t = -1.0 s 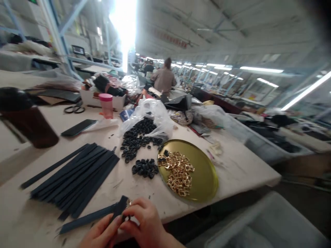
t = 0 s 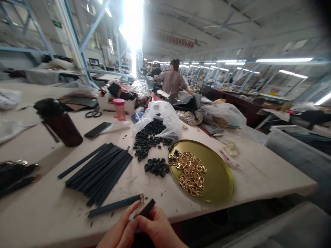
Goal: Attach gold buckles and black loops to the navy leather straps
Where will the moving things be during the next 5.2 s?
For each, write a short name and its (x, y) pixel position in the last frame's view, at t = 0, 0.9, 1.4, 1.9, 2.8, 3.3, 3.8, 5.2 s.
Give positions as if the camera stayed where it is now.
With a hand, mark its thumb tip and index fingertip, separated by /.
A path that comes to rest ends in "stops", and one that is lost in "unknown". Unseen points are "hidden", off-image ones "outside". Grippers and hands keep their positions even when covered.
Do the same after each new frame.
navy leather strap: (144, 211) (135, 207) (135, 209) (138, 202) (125, 210) (127, 210) (134, 213) (136, 216)
gold buckle: hidden hidden (179, 163) (163, 176) (132, 213) (136, 213) (133, 212) (130, 221)
right hand: (137, 218)/(133, 216) (166, 183)/(165, 179) (180, 167)/(179, 169) (165, 178)/(168, 181) (140, 205)/(139, 222) (137, 214)/(138, 209) (137, 208)/(137, 205) (136, 217)/(138, 222)

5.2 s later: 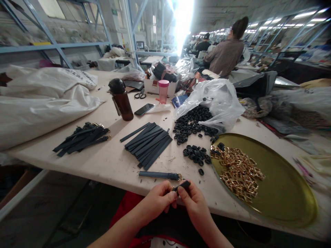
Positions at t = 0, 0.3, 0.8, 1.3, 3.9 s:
gold buckle: (174, 189) (177, 192) (182, 185) (187, 178) hidden
black loop: (201, 172) (201, 172) (200, 171) (184, 179) hidden
left hand: (179, 192)/(174, 198) (182, 197)/(174, 201) (180, 191)/(182, 191) (179, 183)/(179, 191) unknown
right hand: (179, 189)/(180, 194) (179, 190)/(183, 195) (202, 171)/(201, 174) (188, 176)/(187, 181) unknown

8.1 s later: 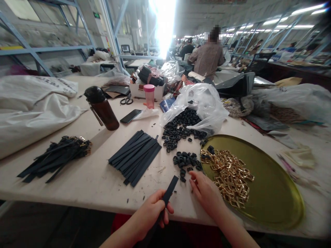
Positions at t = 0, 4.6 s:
navy leather strap: (164, 201) (185, 187)
left hand: (166, 205)/(173, 201) (185, 195)/(182, 205)
right hand: (192, 179)/(188, 175) (188, 194)/(184, 197)

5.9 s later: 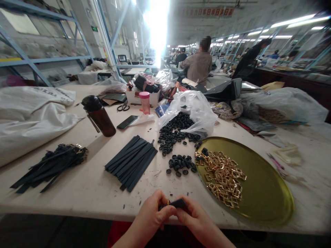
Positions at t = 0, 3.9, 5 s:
navy leather strap: (173, 205) (168, 207) (171, 228)
gold buckle: (168, 203) (170, 203) (187, 221)
left hand: (173, 209)/(170, 207) (170, 205)/(167, 206) (169, 238)/(172, 232)
right hand: (174, 210)/(175, 215) (176, 206)/(171, 204) (176, 219)/(172, 224)

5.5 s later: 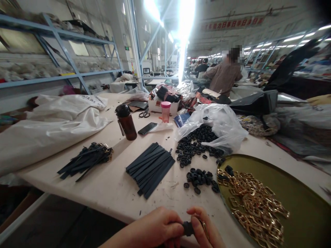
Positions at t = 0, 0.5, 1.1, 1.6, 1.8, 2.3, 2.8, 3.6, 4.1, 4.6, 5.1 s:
navy leather strap: (185, 228) (181, 218) (171, 203) stops
navy leather strap: hidden hidden (155, 162) (196, 219) (188, 225) (179, 223) (190, 214) (198, 214) (205, 214) (198, 215) (201, 215)
gold buckle: (203, 225) (198, 219) (195, 204) stops
black loop: (188, 228) (186, 215) (185, 203) (186, 203) stops
black loop: hidden hidden hidden hidden hidden (201, 188) (199, 211) hidden hidden hidden hidden
gold buckle: hidden hidden hidden hidden hidden hidden hidden (235, 197) (215, 205) (208, 213) (198, 216)
left hand: (182, 234)/(183, 247) (187, 226)/(187, 234) (161, 163)/(160, 163) (194, 221)/(197, 212) (196, 214)/(196, 214) (182, 216)/(186, 210) (194, 217)/(193, 228) (196, 216)/(197, 222) (204, 217)/(201, 226) (197, 218)/(196, 227) (200, 225)/(200, 230)

